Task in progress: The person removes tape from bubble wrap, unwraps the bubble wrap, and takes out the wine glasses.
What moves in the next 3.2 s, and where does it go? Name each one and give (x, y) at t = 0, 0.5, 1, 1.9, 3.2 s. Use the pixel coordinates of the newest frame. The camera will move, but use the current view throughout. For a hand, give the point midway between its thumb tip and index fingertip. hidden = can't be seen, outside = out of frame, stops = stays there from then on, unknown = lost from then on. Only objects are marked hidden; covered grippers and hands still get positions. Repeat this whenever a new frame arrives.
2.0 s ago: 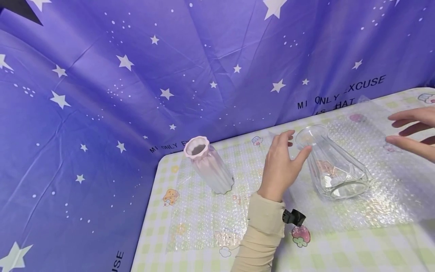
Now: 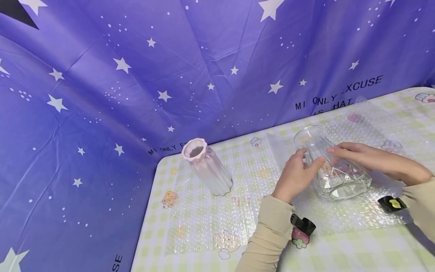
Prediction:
clear ribbed glass vase: (332, 166) (334, 162) (335, 149) (331, 137) (333, 143)
left hand: (322, 152) (323, 150) (328, 143) (326, 138) (329, 145)
right hand: (342, 146) (342, 145) (347, 133) (348, 129) (349, 137)

